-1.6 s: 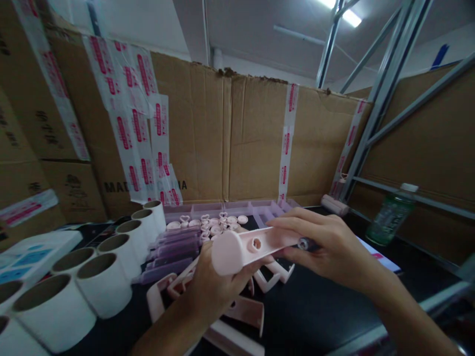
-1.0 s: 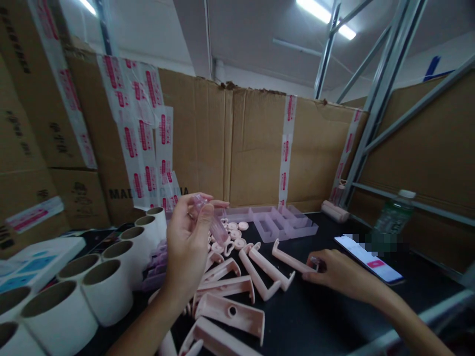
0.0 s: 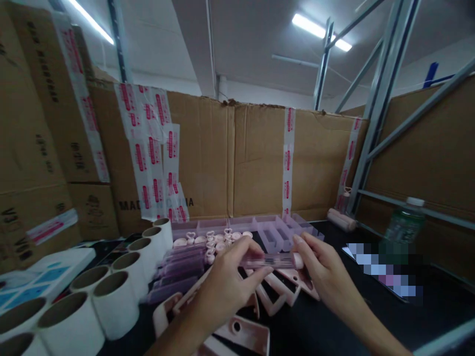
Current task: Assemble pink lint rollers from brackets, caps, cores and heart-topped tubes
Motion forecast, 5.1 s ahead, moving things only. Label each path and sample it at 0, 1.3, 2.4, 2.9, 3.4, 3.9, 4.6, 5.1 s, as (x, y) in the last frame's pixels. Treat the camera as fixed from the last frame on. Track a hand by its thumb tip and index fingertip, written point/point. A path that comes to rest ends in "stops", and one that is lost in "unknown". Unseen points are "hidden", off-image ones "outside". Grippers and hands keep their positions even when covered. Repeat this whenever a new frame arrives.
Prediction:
translucent purple tube: (270, 261) (203, 234) hidden hidden hidden hidden hidden hidden
pink roller bracket with heart-topped handle: (344, 213) (344, 213) (344, 213) (344, 213) (344, 213) (344, 213) (340, 207) (331, 187)
white lint paper roll: (341, 221) (341, 221) (341, 221) (341, 221) (341, 221) (341, 221) (336, 215) (327, 198)
left hand: (269, 268)/(263, 261) (208, 238)/(209, 239) (186, 281)/(193, 273) (183, 279)/(189, 263) (198, 262)/(208, 254) (258, 264)/(264, 257) (248, 257)/(253, 256) (238, 248)/(247, 239)
right hand: (292, 238)/(299, 263) (236, 223)/(249, 231) (233, 253)/(233, 247) (270, 241)/(269, 242) (294, 275)/(297, 285) (294, 259)/(298, 267) (338, 216)/(343, 214) (331, 203)/(338, 196)

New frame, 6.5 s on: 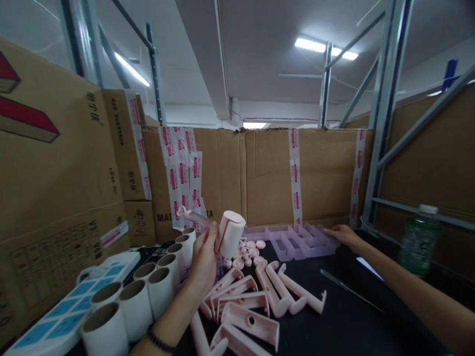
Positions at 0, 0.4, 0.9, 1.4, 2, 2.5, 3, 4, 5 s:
pink roller bracket with heart-topped handle: (218, 229) (222, 234) (229, 242) (241, 244) (261, 241) (249, 261) (259, 259) hidden (251, 236)
white lint paper roll: (232, 235) (235, 239) (239, 253) (249, 257) (266, 253) (269, 280) (252, 293) (252, 261) (234, 244)
left hand: (219, 226)/(220, 227) (222, 228)/(224, 231) (226, 231)/(227, 245) (239, 237)/(242, 245) (259, 262)/(256, 241) (266, 281)/(262, 279) (240, 292)/(263, 265) (254, 265)/(251, 247) (252, 252)/(240, 245)
right hand: (327, 225)/(330, 225) (324, 227)/(327, 226) (318, 219)/(319, 218) (270, 258)/(268, 241) (262, 253)/(260, 243) (260, 254)/(253, 238) (237, 313)/(248, 263) (271, 268)/(258, 264) (236, 245)/(252, 243)

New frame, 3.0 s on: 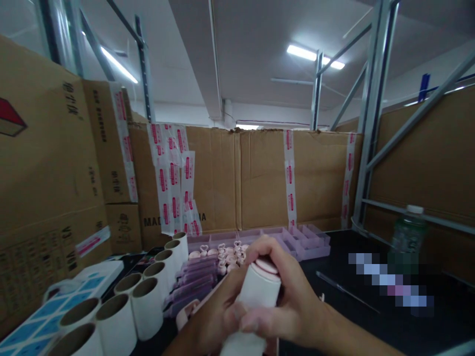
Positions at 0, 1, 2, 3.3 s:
pink roller bracket with heart-topped handle: (261, 266) hidden (251, 239) (323, 276)
white lint paper roll: (254, 307) (251, 268) (231, 250) (226, 252)
left hand: (241, 306)/(263, 273) (254, 272)/(250, 253) (251, 258)/(238, 251) (228, 234)/(231, 241)
right hand: (242, 335)/(250, 272) (272, 275)/(258, 271) (233, 251)/(251, 248) (316, 285)/(313, 289)

